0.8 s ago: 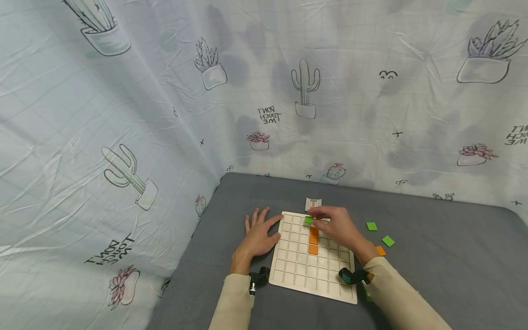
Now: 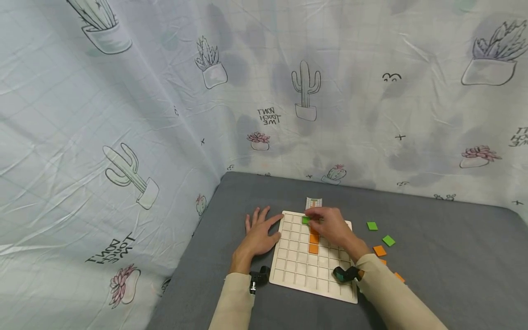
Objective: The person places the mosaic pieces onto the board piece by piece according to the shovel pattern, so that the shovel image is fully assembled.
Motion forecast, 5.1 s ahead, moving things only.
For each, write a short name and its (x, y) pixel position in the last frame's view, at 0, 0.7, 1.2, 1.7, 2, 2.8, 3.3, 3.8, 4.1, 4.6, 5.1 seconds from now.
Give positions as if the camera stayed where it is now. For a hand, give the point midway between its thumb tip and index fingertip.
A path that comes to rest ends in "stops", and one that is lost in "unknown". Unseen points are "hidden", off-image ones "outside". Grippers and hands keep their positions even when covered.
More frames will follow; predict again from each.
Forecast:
right hand: (305, 220) (306, 221) (322, 224) (351, 232) (372, 236) (397, 239) (396, 240) (391, 239) (392, 241) stops

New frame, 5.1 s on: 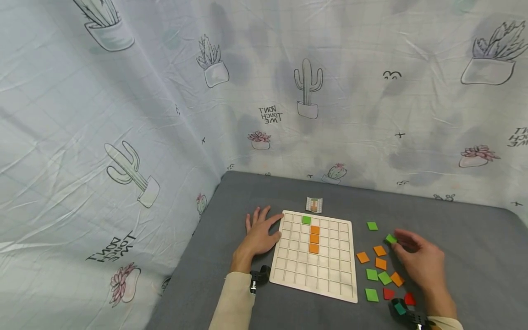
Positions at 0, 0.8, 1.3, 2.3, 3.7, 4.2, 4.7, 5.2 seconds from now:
green square tile: (391, 239) (378, 227) (356, 221) (329, 217) (314, 221) stops
right hand: (395, 240) (380, 228) (357, 222) (330, 217) (314, 220) (315, 220) (323, 219) (345, 220)

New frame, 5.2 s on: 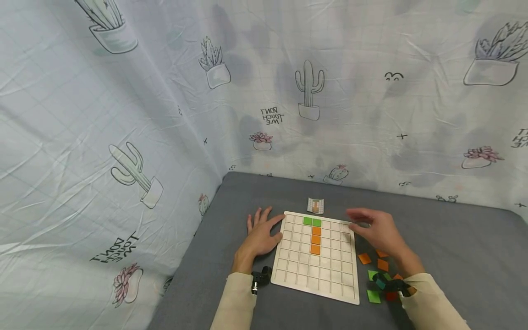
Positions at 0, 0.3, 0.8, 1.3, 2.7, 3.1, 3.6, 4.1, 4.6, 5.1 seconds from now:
green square tile: (374, 227) (374, 227) (374, 227) (374, 227) (374, 223) (362, 219) (346, 217) (333, 218) (329, 222) (328, 223)
right hand: (348, 221) (362, 223) (374, 225) (376, 227) (375, 223) (363, 220) (348, 218) (333, 219) (330, 222) (328, 223)

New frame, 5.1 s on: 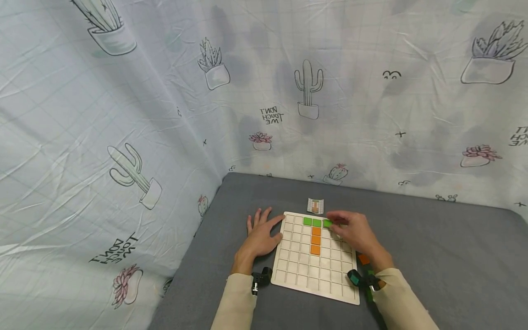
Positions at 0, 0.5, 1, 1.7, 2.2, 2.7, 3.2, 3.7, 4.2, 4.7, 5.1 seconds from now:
right hand: (328, 223) (326, 223) (326, 223) (344, 233) (375, 255) (405, 278) (407, 281) (404, 282) (403, 284) (406, 282) (401, 275)

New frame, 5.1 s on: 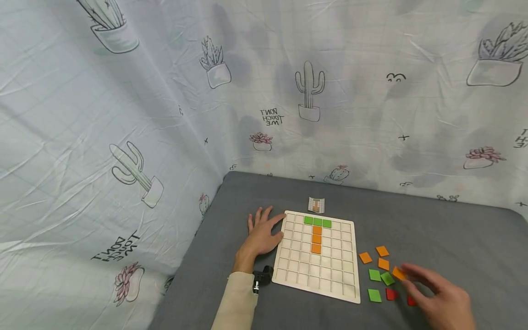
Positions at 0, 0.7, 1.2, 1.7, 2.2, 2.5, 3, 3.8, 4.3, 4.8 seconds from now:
orange square tile: (399, 273) (370, 255) (345, 249) (326, 253) (319, 257) stops
right hand: (401, 276) (371, 259) (346, 250) (327, 254) (319, 258) (318, 259) (315, 261) (313, 261) (314, 260) (321, 257)

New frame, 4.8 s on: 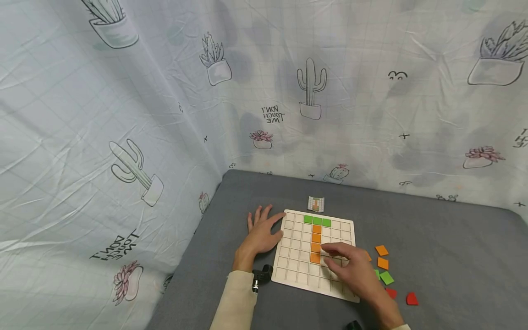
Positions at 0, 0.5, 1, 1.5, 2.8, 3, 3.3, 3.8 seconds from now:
right hand: (321, 256) (353, 255) (388, 258) (392, 257) (382, 254) (382, 254) (381, 253) (390, 253)

